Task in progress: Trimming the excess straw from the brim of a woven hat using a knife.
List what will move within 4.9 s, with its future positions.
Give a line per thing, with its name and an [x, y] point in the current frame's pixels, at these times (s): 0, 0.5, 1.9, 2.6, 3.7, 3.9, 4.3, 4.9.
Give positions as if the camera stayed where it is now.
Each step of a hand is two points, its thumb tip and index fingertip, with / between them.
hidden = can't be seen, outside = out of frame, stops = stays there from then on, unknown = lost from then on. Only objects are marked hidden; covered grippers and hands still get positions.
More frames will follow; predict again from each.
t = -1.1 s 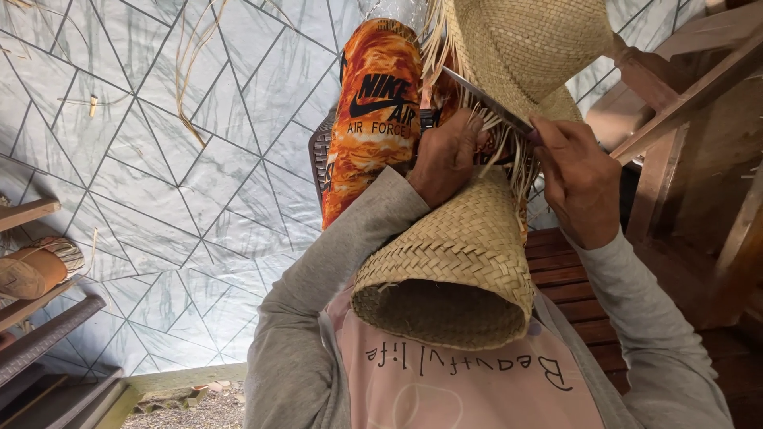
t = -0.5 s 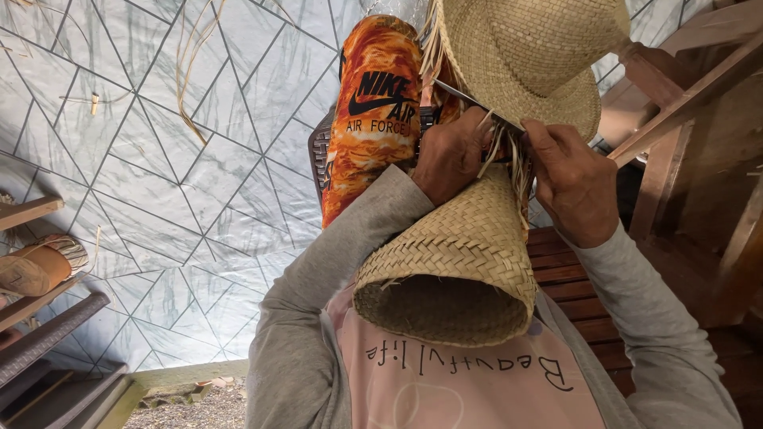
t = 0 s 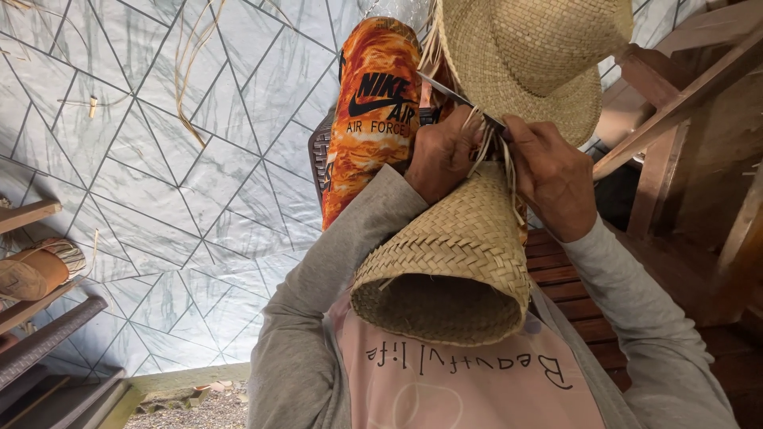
woven straw hat: [533, 57] [533, 58] [518, 36] [510, 53] [513, 37] stops
knife with purple handle: [476, 110] [472, 115] [472, 124] [489, 66] [488, 96] [484, 96] [466, 100] [493, 103]
bunch of straw trimmings: [479, 129] [481, 132] [458, 322] hidden hidden hidden hidden hidden
bunch of straw trimmings: hidden hidden hidden hidden [491, 117] [488, 122] [490, 137] [479, 114]
left hand: [485, 117]/[483, 125] [485, 126]/[489, 131] [444, 326]/[444, 318] [488, 97]/[472, 125] [483, 105]/[492, 126] [482, 108]/[486, 134] [492, 121]/[482, 136] [470, 106]/[485, 130]
right hand: [514, 140]/[501, 117] [513, 147]/[498, 120] [504, 149]/[505, 145] [513, 107]/[521, 105] [526, 137]/[515, 102] [525, 135]/[511, 102] [513, 133]/[491, 102] [527, 142]/[519, 110]

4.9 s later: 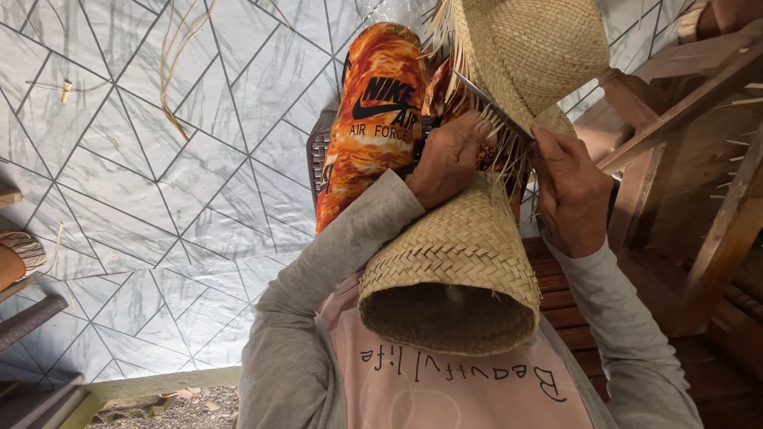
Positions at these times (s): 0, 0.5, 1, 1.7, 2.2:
woven straw hat: [526, 57] [526, 61] [537, 68] [533, 46] [526, 66]
knife with purple handle: [503, 116] [491, 117] [464, 116] [492, 122] [507, 90]
bunch of straw trimmings: [489, 125] [490, 139] [491, 155] [494, 333] hidden
left hand: [482, 116]/[493, 140] [493, 122]/[494, 127] [501, 136]/[500, 132] [471, 314]/[455, 326] [450, 375]/[455, 374]
right hand: [533, 154]/[529, 123] [526, 150]/[511, 118] [500, 148]/[488, 130] [517, 154]/[518, 137] [533, 128]/[537, 121]

